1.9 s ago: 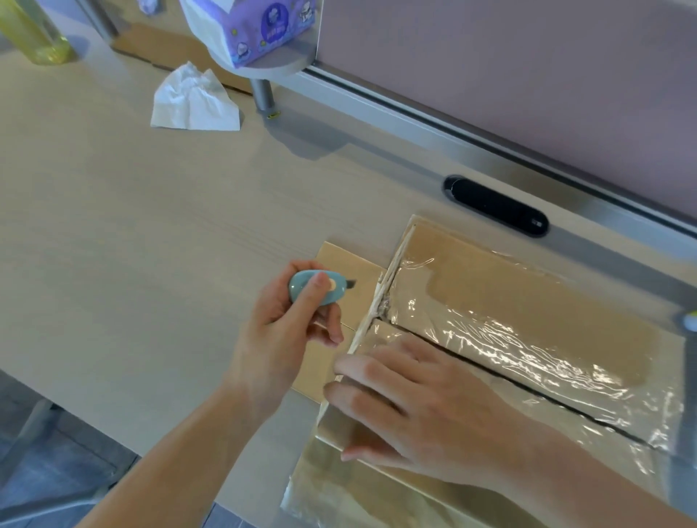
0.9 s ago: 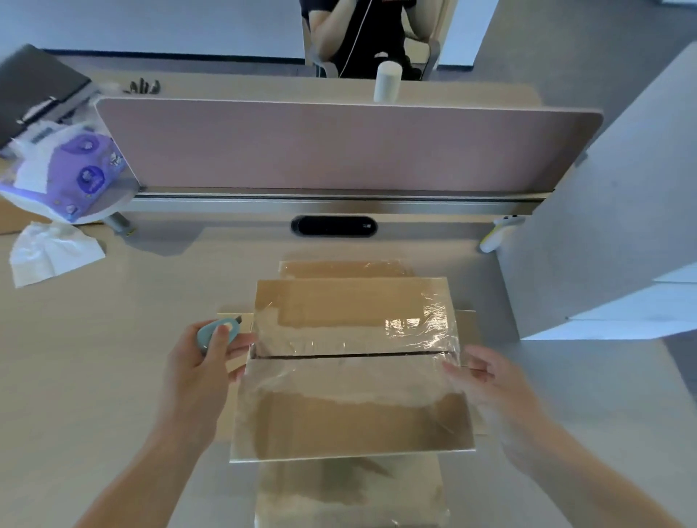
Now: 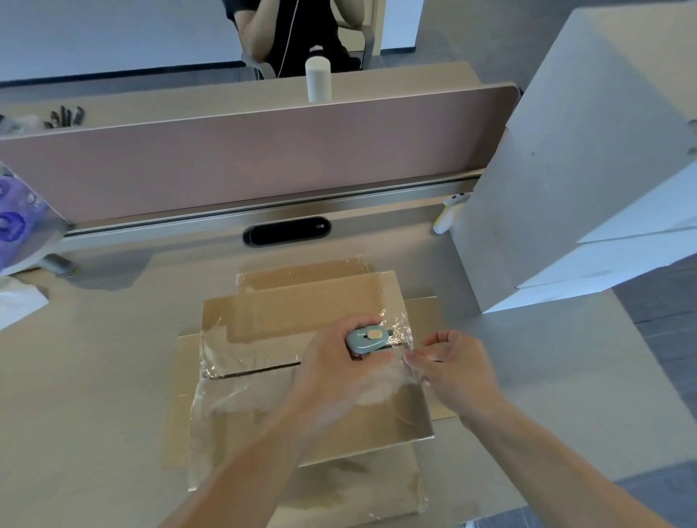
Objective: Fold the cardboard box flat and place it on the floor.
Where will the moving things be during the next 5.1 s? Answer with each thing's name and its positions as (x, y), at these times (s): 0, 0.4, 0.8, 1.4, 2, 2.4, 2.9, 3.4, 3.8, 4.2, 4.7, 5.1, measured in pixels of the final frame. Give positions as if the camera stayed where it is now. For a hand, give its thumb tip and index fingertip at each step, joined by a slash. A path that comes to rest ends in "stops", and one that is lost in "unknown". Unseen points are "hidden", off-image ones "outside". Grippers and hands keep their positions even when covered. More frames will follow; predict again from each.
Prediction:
brown cardboard box: (300, 370) (301, 369) (306, 363) (316, 358) (314, 357) (316, 356) (324, 355) (317, 355) (332, 363) (339, 357) stops
small light-blue box cutter: (368, 340) (388, 340) (399, 338) (419, 320) (401, 321) (406, 321) (417, 314) (408, 320) (365, 334) (229, 361) (335, 344) (327, 340)
left hand: (389, 349)/(388, 323) (401, 333)/(380, 326) (408, 337)/(392, 330) (428, 319)/(419, 326) (410, 324)/(393, 323) (415, 321)/(396, 323) (427, 313)/(413, 319) (417, 319)/(399, 325) (377, 329)/(365, 327) (244, 358)/(241, 351) (348, 338)/(335, 342) (336, 336)/(321, 341)
right hand: (401, 354)/(420, 355) (403, 351)/(425, 349) (406, 348)/(420, 359) (415, 345)/(442, 340) (414, 337)/(442, 328) (412, 336)/(441, 330) (419, 334)/(448, 330) (421, 337)/(448, 331) (425, 334)/(453, 333) (431, 335)/(451, 329) stops

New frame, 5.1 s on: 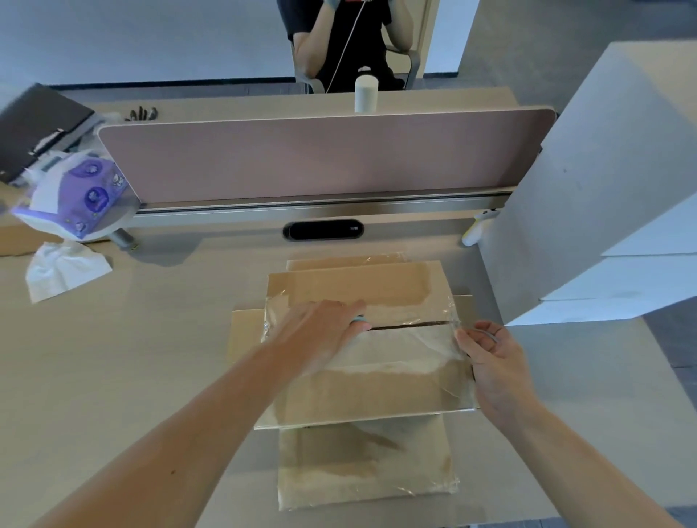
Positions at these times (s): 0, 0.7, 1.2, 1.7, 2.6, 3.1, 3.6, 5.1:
brown cardboard box: (365, 346) (365, 340) (349, 337) (349, 337) (354, 340) (369, 367) (362, 369) (361, 328)
small light-blue box cutter: (357, 319) (221, 330) (428, 342) (524, 454) (516, 477) (516, 477) hidden hidden
left hand: (365, 317)/(351, 322) (236, 329)/(218, 331) (419, 349)/(421, 322) (447, 400)/(409, 315) (445, 406)/(433, 309) (359, 391)/(364, 380) (326, 357)/(300, 319) (301, 253)/(300, 216)
right hand: (454, 331)/(467, 326) (461, 324)/(473, 321) (425, 343)/(413, 362) (518, 454)/(525, 460) (489, 383)/(499, 358) (432, 401)/(431, 391) (379, 325)/(396, 310) (408, 219)/(407, 207)

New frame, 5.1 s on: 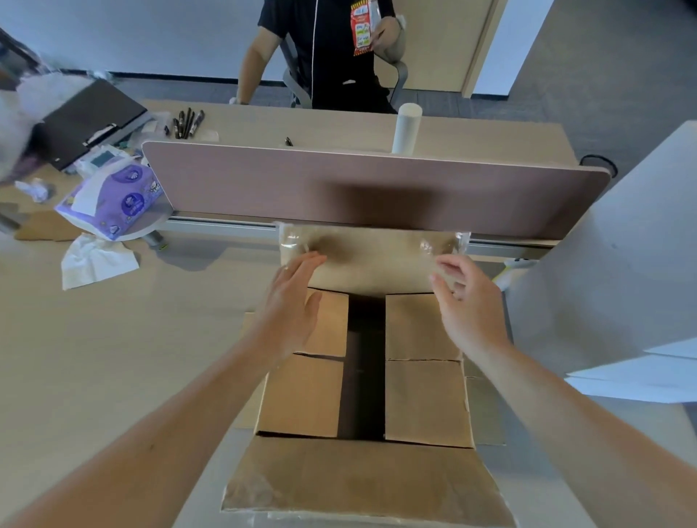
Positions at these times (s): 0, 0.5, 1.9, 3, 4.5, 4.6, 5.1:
brown cardboard box: (368, 370) (366, 375) (358, 359) (352, 343) (347, 272) (342, 325) (328, 366)
left hand: (316, 292)/(321, 254) (318, 292)/(324, 273) (253, 314)/(270, 305) (259, 350)/(294, 330) (215, 278)/(219, 272) (212, 341)/(219, 335) (228, 416)/(256, 409)
right hand: (432, 274)/(433, 261) (432, 288)/(425, 294) (468, 360)/(462, 331) (428, 324)/(441, 315) (472, 299)/(480, 287) (450, 361)/(472, 352) (439, 453)/(420, 439)

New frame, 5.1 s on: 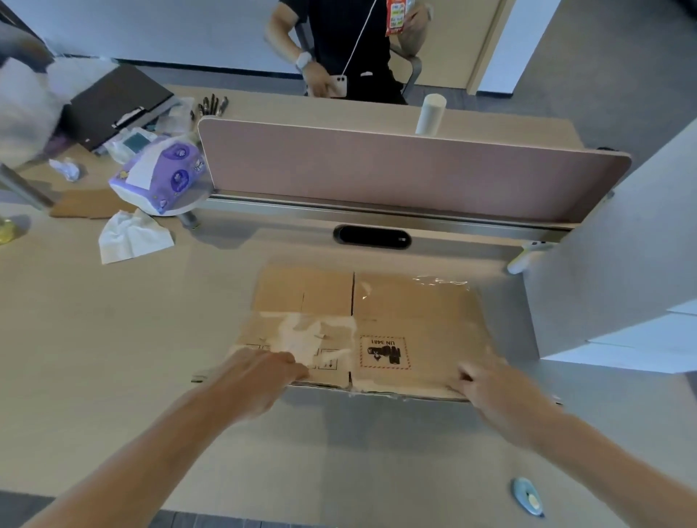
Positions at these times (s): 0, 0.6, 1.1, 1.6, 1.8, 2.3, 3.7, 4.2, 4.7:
brown cardboard box: (365, 335) (368, 359) (369, 361) (347, 363) (344, 374) (347, 391) hidden hidden hidden
left hand: (287, 371)/(310, 366) (368, 389)/(362, 335) (405, 341)/(398, 303) (353, 322)/(328, 295) (333, 329)/(295, 308) (319, 314)/(296, 289) unknown
right hand: (479, 405)/(460, 394) (411, 402)/(415, 358) (406, 397)/(419, 359) (419, 357)/(430, 328) (402, 340)/(421, 317) (386, 336)/(401, 303) outside unknown

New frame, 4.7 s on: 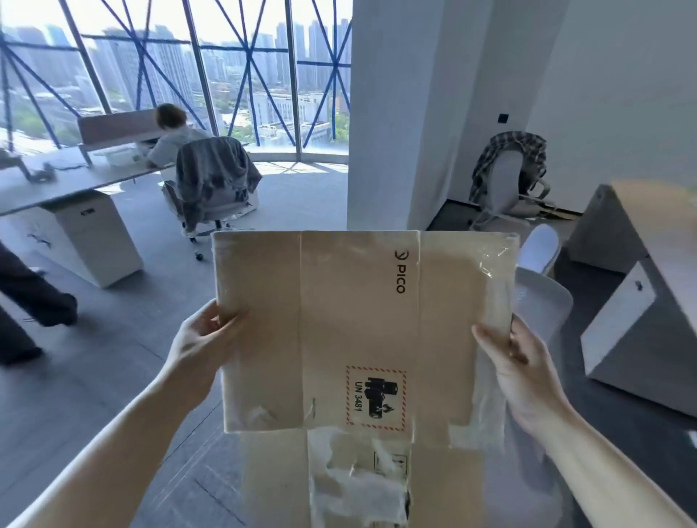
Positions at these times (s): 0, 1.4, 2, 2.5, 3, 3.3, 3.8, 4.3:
brown cardboard box: (365, 392) (305, 165) (330, 144) (345, 141) (363, 154) (364, 171) (359, 219) (362, 257)
left hand: (254, 313)/(251, 299) (311, 135)/(322, 112) (315, 129)/(315, 124) (329, 124)/(329, 121) (347, 147)/(347, 149) (349, 165)/(349, 167) (346, 215)/(346, 217) (354, 246)/(353, 246)
right hand: (477, 326)/(473, 313) (318, 145)/(319, 145) (344, 142)/(354, 127) (373, 141)/(376, 140) (386, 155)/(383, 152) (385, 177)/(382, 174) (376, 222)/(376, 221) (380, 254)/(382, 255)

